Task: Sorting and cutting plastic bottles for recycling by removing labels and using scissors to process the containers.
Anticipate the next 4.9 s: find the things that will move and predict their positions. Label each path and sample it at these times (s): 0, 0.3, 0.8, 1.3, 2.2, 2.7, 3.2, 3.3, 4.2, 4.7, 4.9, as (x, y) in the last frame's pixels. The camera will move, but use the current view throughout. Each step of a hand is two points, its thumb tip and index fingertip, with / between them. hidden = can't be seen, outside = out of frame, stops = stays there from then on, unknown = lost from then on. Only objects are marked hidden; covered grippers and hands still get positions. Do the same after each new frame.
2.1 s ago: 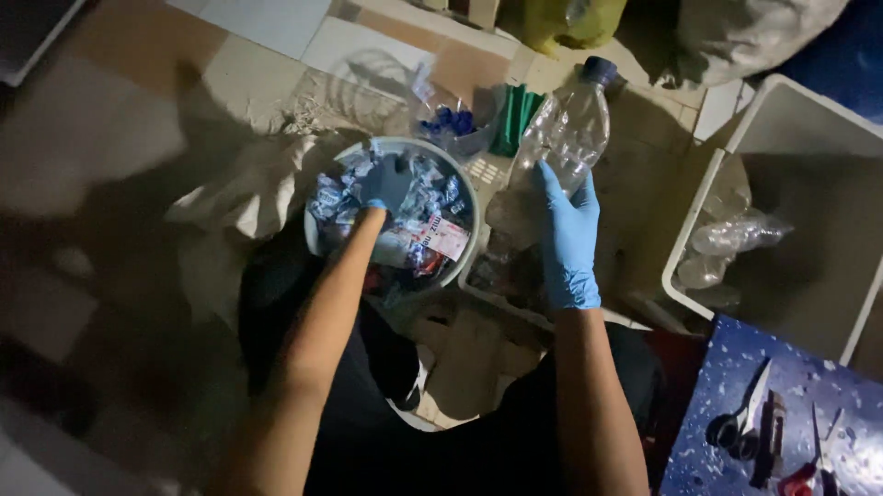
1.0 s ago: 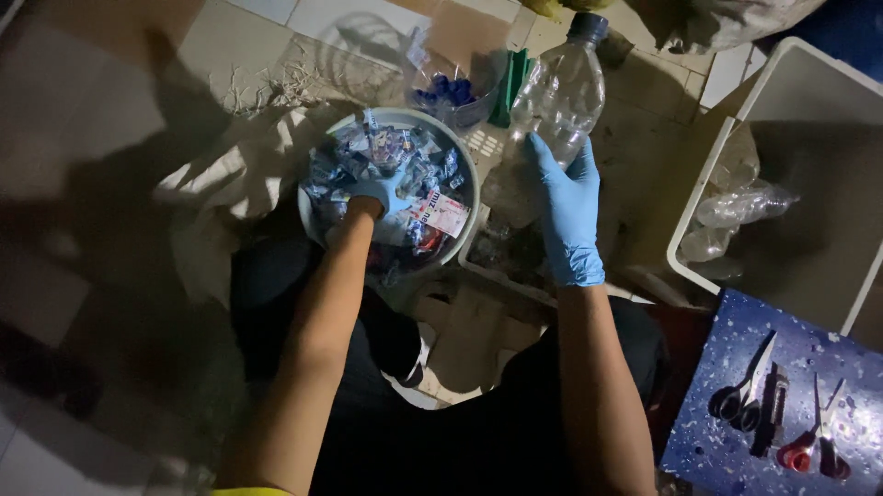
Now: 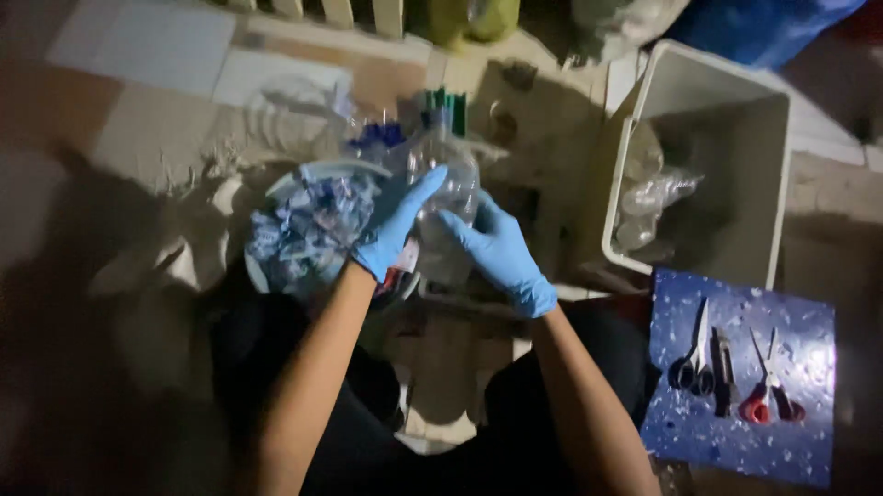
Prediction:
large clear plastic bottle: (443, 197) (445, 211) (454, 239) (450, 264) (445, 291) (456, 313) (457, 285) (450, 272) (358, 201) (364, 170) (382, 166)
blue bottle cap: (439, 117) (489, 146) (519, 195) (510, 217) hidden hidden hidden hidden (368, 114) hidden hidden
left hand: (444, 169)/(444, 156) (462, 199)/(457, 180) (471, 235)/(476, 202) (470, 251)/(455, 250) (478, 263)/(482, 257) (493, 278)/(497, 265) (488, 248)/(478, 248) (482, 236)/(465, 239) (325, 158)/(319, 177) (342, 134)/(331, 151) (355, 131)/(333, 152)
right hand: (436, 211)/(453, 188) (492, 188)/(507, 201) (502, 202)/(513, 212) (500, 218)/(504, 237) (504, 220)/(510, 242) (528, 215)/(526, 245) (534, 181)/(526, 213) (526, 181)/(522, 215) (389, 97)/(397, 125) (416, 219)/(429, 201) (441, 213)/(451, 200)

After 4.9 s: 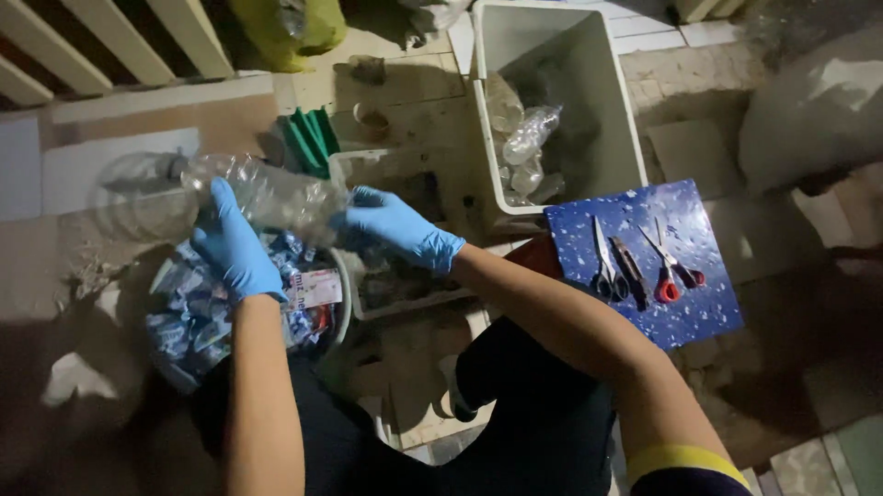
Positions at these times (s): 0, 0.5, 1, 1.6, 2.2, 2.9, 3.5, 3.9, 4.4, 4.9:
large clear plastic bottle: (270, 197) (544, 77) (501, 82) stops
left hand: (216, 172)/(206, 202) (291, 182)/(300, 173) (330, 195)/(349, 200) (384, 250)/(382, 255) (408, 245)/(408, 243) (347, 190)/(346, 181) (312, 185)/(307, 170) (364, 259)/(362, 251) (374, 264)/(349, 261) (369, 265)/(361, 267)
right hand: (336, 222)/(342, 206) (559, 103)/(551, 106) (545, 112)/(536, 119) (486, 87)/(469, 98) (468, 98)/(462, 91) (449, 114)/(449, 119) (452, 122)/(447, 127) (446, 118)/(441, 123) stops

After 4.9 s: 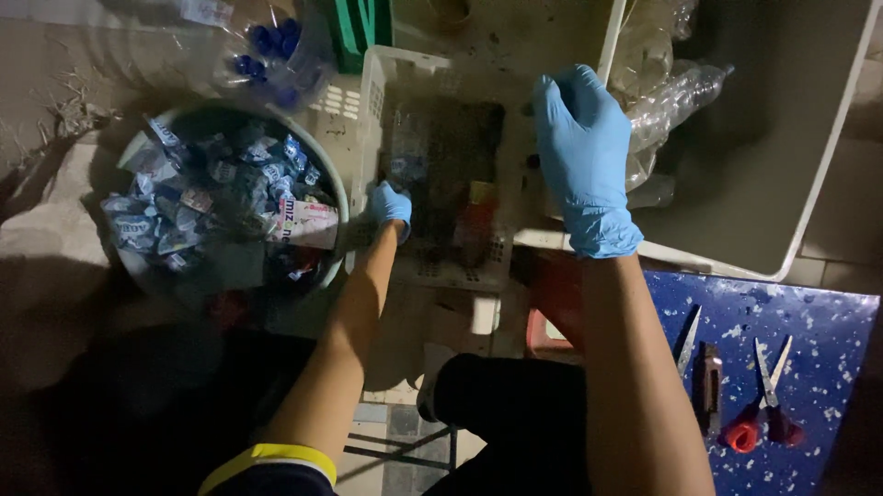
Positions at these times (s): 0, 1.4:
small clear bottle with blue label: (407, 150) (432, 200)
left hand: (403, 189)/(393, 189) (364, 139)/(355, 117)
right hand: (547, 86)/(541, 97) (482, 178)/(513, 109)

